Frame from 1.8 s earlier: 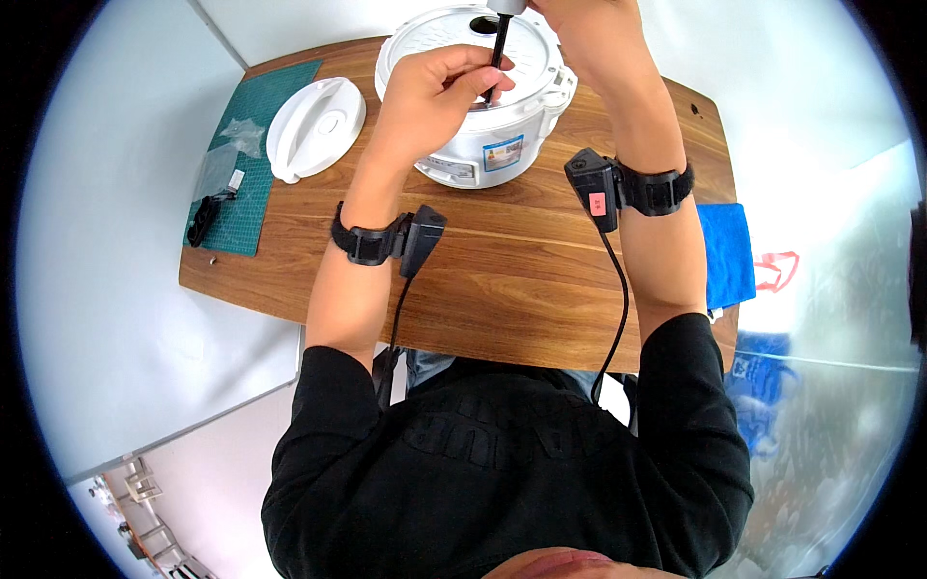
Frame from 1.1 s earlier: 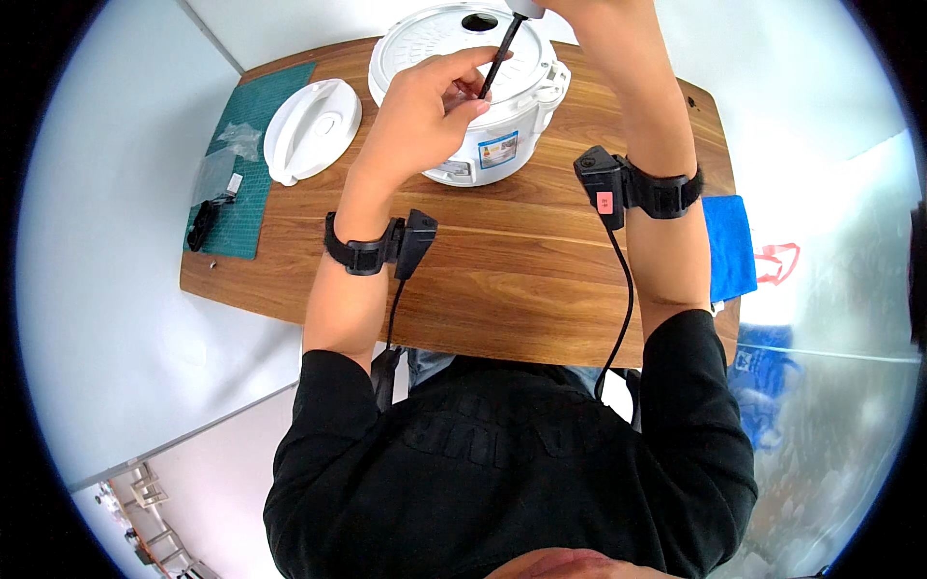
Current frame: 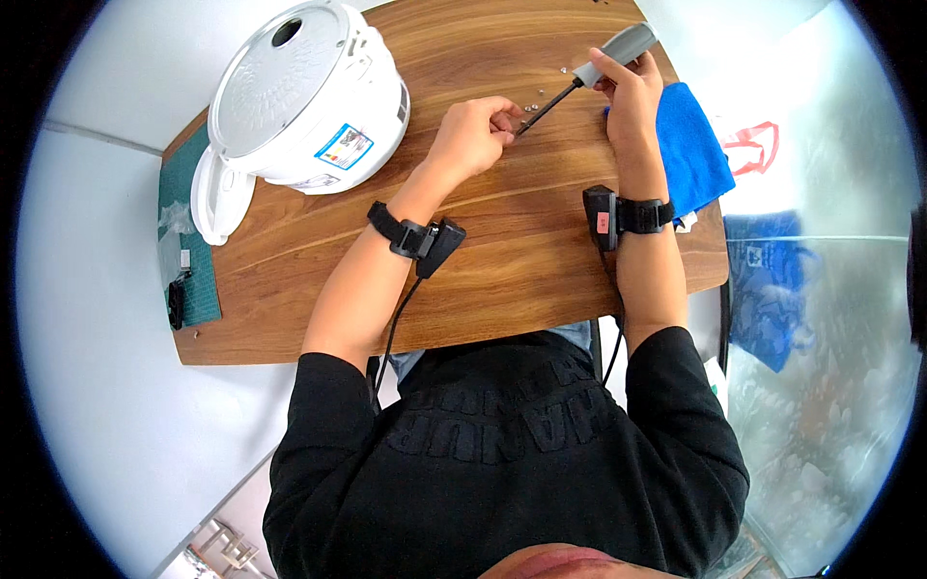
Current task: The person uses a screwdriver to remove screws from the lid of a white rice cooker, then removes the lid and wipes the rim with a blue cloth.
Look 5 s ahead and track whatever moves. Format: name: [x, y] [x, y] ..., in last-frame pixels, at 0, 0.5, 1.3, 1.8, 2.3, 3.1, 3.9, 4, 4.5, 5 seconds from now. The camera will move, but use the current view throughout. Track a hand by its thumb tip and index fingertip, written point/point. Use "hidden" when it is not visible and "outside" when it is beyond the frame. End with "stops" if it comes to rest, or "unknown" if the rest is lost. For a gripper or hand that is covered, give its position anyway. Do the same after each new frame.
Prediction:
gray-handled screwdriver: [579, 81] [584, 83] [567, 83] [487, 51] [441, 2] [316, 1] [262, 39] [263, 35] [263, 41] [291, 16]
white rice cooker body: [311, 101] [311, 101] [311, 101] [305, 104] [303, 115] [284, 128] stops
left hand: [510, 133]/[516, 113] [514, 121]/[521, 102] [379, 96]/[355, 62] [365, 110]/[336, 74] [324, 148]/[312, 115] [320, 71]/[330, 55] [314, 75]/[321, 66] [316, 75]/[321, 67] [315, 75]/[324, 62] [325, 73]/[326, 66]
right hand: [592, 48]/[609, 45] [586, 58]/[609, 51] [581, 51]/[586, 53] [497, 8]/[501, 5] outside outside [202, 35]/outside [199, 38]/outside [181, 24]/outside outside

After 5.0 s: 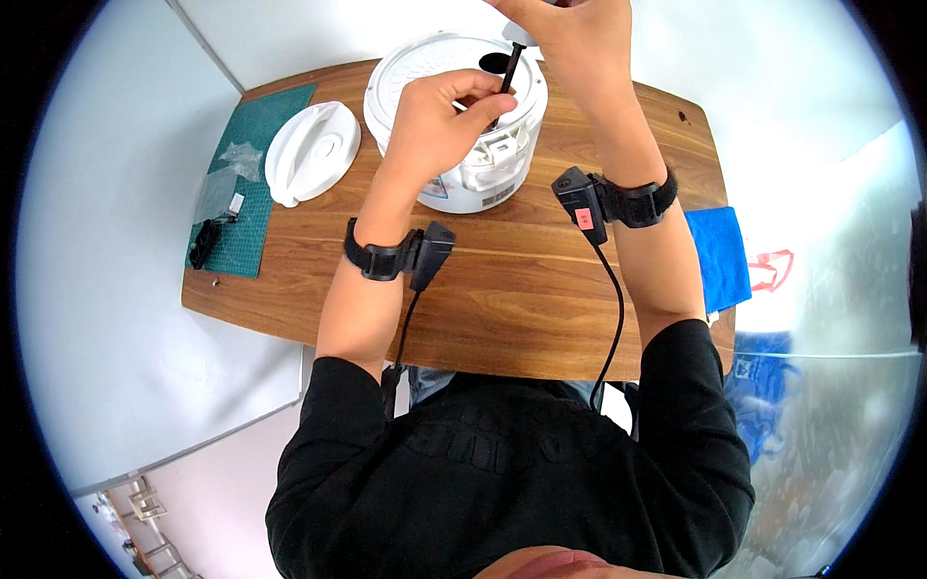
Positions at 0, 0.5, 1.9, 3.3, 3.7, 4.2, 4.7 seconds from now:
gray-handled screwdriver: [519, 42] [507, 44] [544, 32] [520, 46] [523, 38] [523, 41] [528, 31]
left hand: [512, 102]/[508, 96] [503, 105]/[498, 96] [515, 114]/[500, 109] [495, 125]/[501, 109] [498, 118]/[493, 112] [497, 116]/[493, 112] [498, 112]/[495, 105]
right hand: outside outside [505, 5]/outside [529, 32]/outside [525, 16]/outside [514, 8]/outside outside

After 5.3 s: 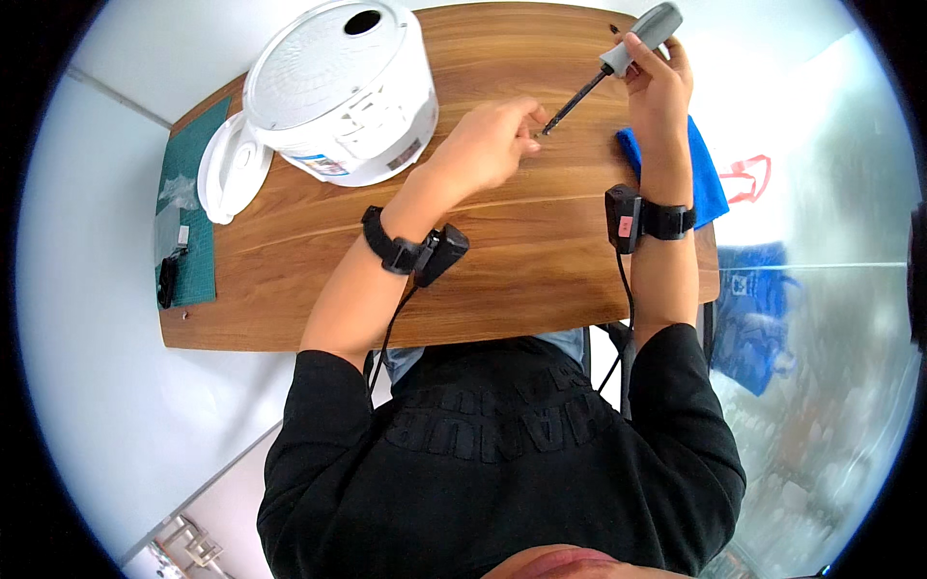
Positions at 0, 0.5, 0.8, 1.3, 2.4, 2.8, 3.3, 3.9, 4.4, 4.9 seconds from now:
gray-handled screwdriver: [610, 67] [598, 108] [598, 112] [594, 113] [510, 91] [472, 74] [480, 67] [629, 99] [580, 91] [574, 98]
round white lid with a hole: [323, 64] [323, 64] [323, 64] [323, 64] [323, 64] [328, 60] [325, 49] [541, 13] [519, 42] [510, 45]
left hand: [530, 137]/[533, 118] [532, 132]/[535, 114] [538, 129]/[537, 115] [540, 129]/[537, 114] [312, 128]/[303, 109] [311, 123]/[305, 109] [311, 108]/[302, 92] [539, 103]/[492, 28] [514, 62]/[472, 64] [502, 53]/[473, 67]
right hand: [627, 37]/[642, 24] [605, 81]/[619, 71] [603, 86]/[617, 76] [600, 87]/[615, 76] [456, 69]/[472, 52] [406, 37]/[428, 26] [414, 25]/outside [619, 44]/[620, 28] [565, 51]/[564, 52] [557, 57]/[557, 62]

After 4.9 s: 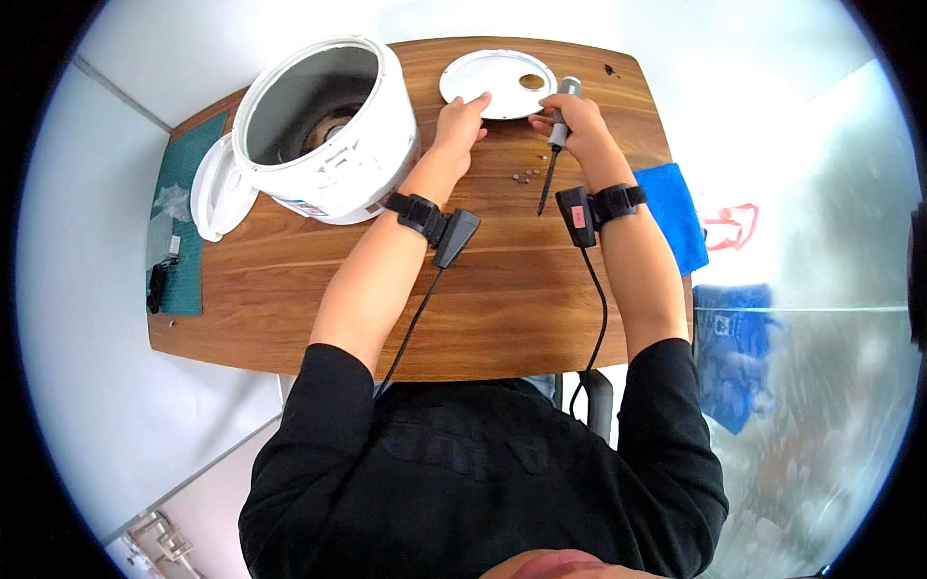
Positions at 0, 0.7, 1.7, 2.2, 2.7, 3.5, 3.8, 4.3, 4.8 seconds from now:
gray-handled screwdriver: [558, 142] [559, 147] [596, 144] [593, 159] [587, 165] stops
blue cloth: [672, 217] [672, 217] [672, 217] [672, 217] [672, 217] [651, 219] [682, 205] [461, 278] [373, 247]
left hand: [488, 93]/[461, 102] [485, 98]/[459, 99] [529, 189]/[523, 151] [568, 222]/[587, 187] [561, 220]/[579, 197] [552, 224]/[556, 199] [542, 248]/[553, 222] [426, 346]/[399, 194] [367, 277]/[357, 201]
right hand: [544, 98]/[545, 102] [551, 96]/[551, 104] [626, 172]/[637, 175] [588, 192]/[611, 191] [573, 197]/[597, 183] [680, 201]/[695, 185] [710, 194]/[720, 174] [533, 244]/[528, 153] [377, 319]/[356, 202]

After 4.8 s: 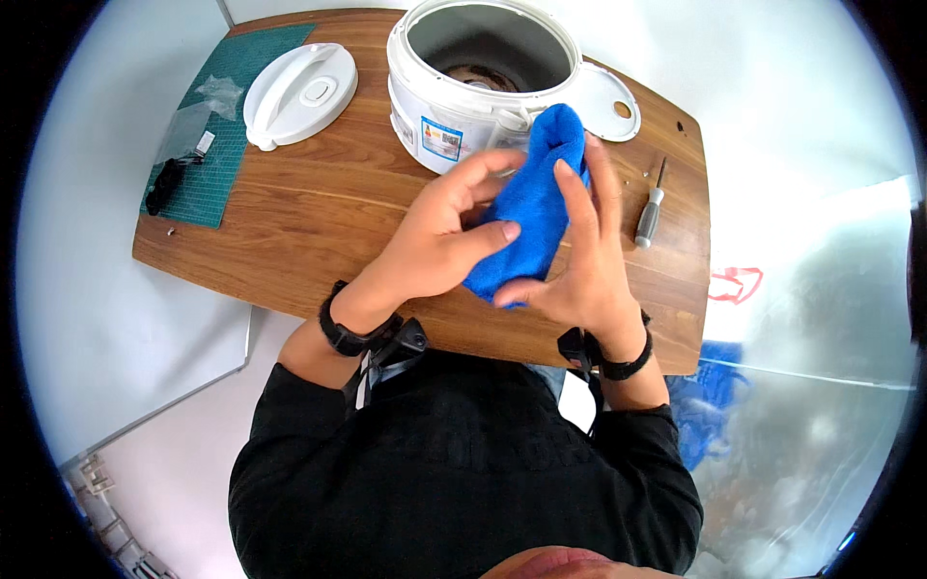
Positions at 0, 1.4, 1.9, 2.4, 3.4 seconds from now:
white rice cooker body: [482, 85] [486, 114] [489, 116] stops
blue cloth: [530, 206] [604, 211] [576, 218] [595, 196] [570, 206]
left hand: [517, 232]/[524, 158] [487, 204]/[495, 155] [498, 160]/[491, 166] [503, 150]/[479, 172] [485, 137]/[498, 132]
right hand: [497, 278]/[561, 159] [569, 231]/[591, 191] [533, 251]/[525, 217] [578, 223]/[583, 182] [541, 249]/[540, 203]

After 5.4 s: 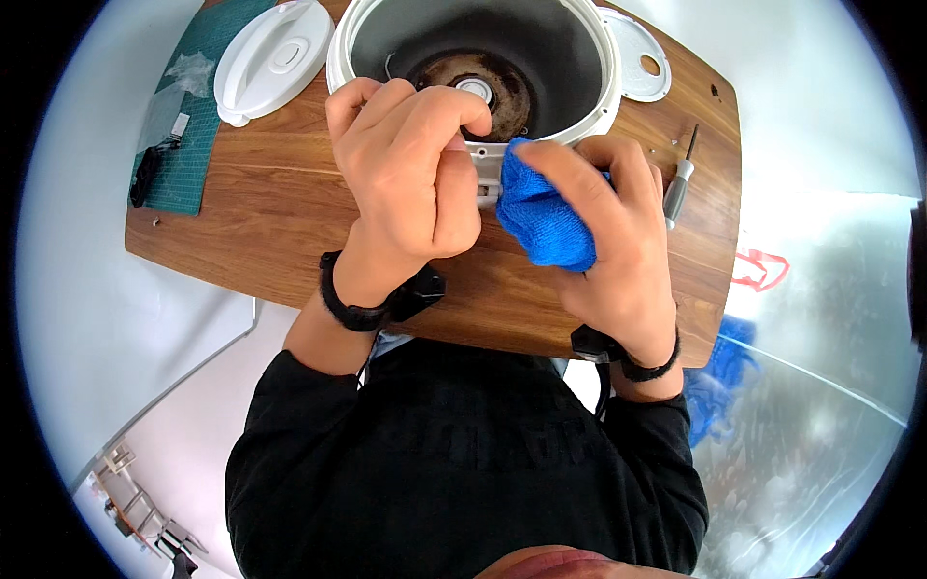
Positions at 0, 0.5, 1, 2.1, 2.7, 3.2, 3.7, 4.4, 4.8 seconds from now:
blue cloth: [547, 206] [597, 186] [600, 191] [599, 175] [580, 192] [575, 211] [555, 222] [589, 197] [598, 171]
left hand: [446, 141]/[474, 132] [446, 146]/[466, 140] [444, 138]/[462, 138] [430, 136]/[450, 140] [438, 132]/[456, 137] [439, 130]/[456, 136] [437, 132]/[454, 136] [434, 130]/[453, 137] [425, 108]/[442, 118]
right hand: [553, 231]/[519, 155] [592, 205]/[578, 125] [582, 202]/[616, 126] [591, 197]/[604, 119] [577, 223]/[585, 143] [562, 240]/[548, 172] [544, 252]/[523, 191] [574, 220]/[571, 159] [596, 194]/[585, 119]

